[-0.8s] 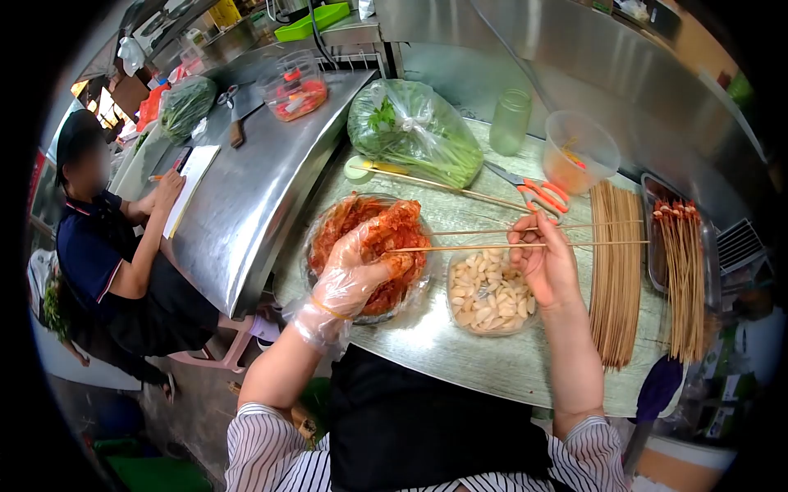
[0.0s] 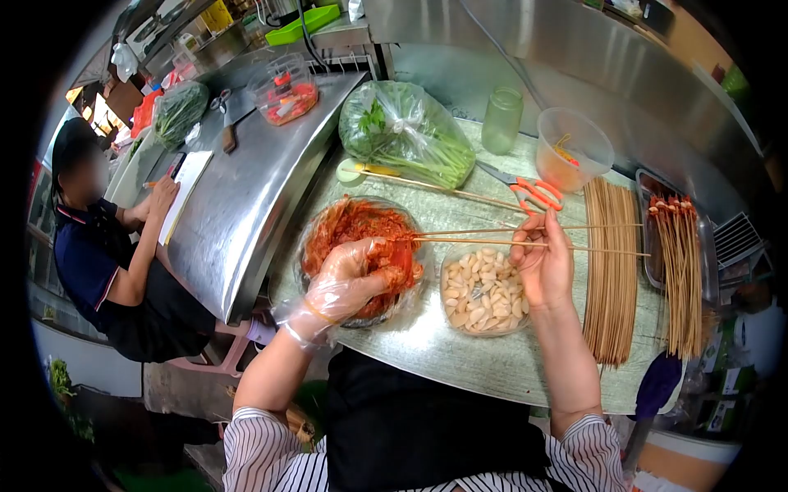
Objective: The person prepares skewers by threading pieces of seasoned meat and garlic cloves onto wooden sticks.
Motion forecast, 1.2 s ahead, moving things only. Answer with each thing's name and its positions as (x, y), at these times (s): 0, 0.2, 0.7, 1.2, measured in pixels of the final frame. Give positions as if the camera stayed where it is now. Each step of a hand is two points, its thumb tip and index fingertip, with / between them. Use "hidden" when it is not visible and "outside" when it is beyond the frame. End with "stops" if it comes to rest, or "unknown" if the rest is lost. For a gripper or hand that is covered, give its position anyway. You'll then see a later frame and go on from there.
piece of red seasoned meat: (396, 261) (397, 261) (391, 264) (389, 237)
left hand: (393, 277)/(403, 253) (396, 283)/(408, 255) (381, 284)/(400, 240) (383, 245)/(395, 222)

